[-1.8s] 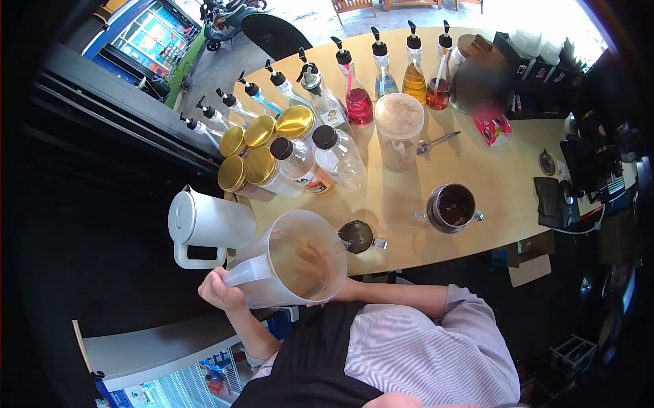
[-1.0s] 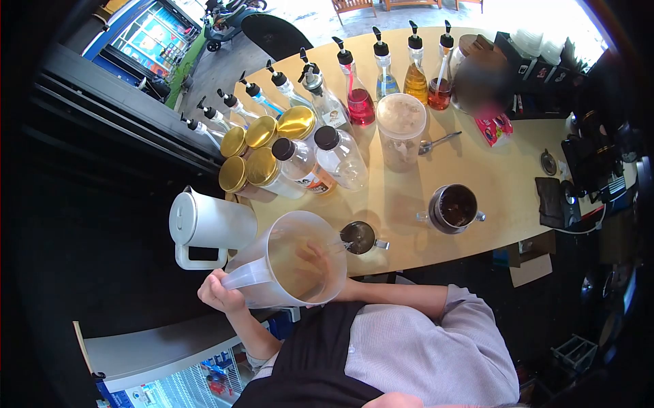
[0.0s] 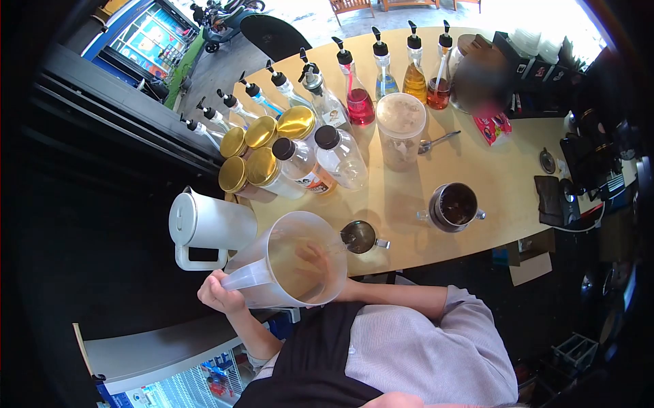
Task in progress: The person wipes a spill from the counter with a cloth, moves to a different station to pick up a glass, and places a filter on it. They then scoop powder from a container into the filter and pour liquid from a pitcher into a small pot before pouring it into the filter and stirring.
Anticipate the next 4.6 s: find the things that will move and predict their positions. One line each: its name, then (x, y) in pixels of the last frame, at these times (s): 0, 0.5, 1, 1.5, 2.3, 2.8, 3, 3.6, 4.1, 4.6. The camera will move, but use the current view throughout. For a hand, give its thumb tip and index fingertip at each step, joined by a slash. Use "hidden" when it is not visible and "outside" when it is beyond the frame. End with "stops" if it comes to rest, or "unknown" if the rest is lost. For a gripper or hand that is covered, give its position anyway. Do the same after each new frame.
left hand: (212, 274)/(225, 281) (212, 274)/(223, 280) (214, 276)/(219, 274) (212, 272)/(223, 276) (215, 275)/(215, 268) (214, 272)/(227, 277) (214, 272)/(226, 276) (215, 272)/(216, 267) (217, 267)/(213, 265) (215, 271)/(223, 273)

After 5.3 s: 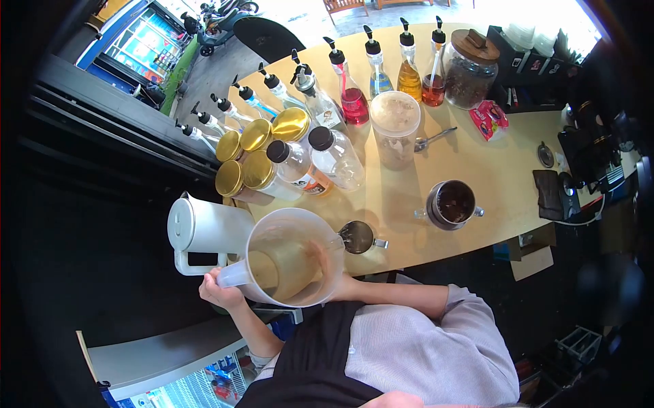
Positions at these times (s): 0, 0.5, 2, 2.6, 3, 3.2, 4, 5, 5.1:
large translucent plastic pitcher: (286, 259) (259, 242) (250, 250) stops
small metal pot with handle: (357, 238) (357, 238) (357, 238) (382, 246) (434, 262) (460, 258) (510, 203) (489, 172) (488, 173)
left hand: (216, 268)/(206, 269) (225, 243)/(221, 239) (316, 230)/(335, 214) (353, 235)/(376, 224) (389, 233)/(411, 220) (393, 220)/(409, 201) (418, 186)/(435, 181) (397, 195)/(411, 211) (398, 196)/(409, 211)
right hand: (302, 304)/(307, 233) (277, 285)/(293, 217) (380, 231)/(378, 237) (405, 235)/(403, 250) (457, 247)/(455, 264) (482, 243)/(478, 261) (524, 180)/(527, 199) (495, 140)/(505, 160) (494, 141)/(503, 159)

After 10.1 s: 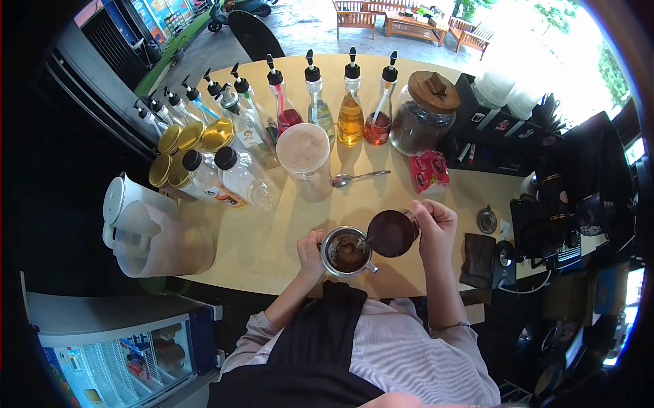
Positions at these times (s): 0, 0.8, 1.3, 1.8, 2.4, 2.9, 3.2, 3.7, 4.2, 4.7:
small metal pot with handle: (391, 233) (395, 230) (392, 231) (391, 230) (388, 227) (387, 230) (389, 227) (385, 221) (379, 221) (382, 229)
right hand: (415, 199)/(424, 223) (418, 196)/(427, 221) (414, 197)/(423, 221) (412, 196)/(423, 219) (409, 189)/(422, 213) (408, 191)/(421, 216) (411, 191)/(422, 214) (407, 184)/(418, 207) (397, 181)/(412, 205) (400, 189)/(419, 213)

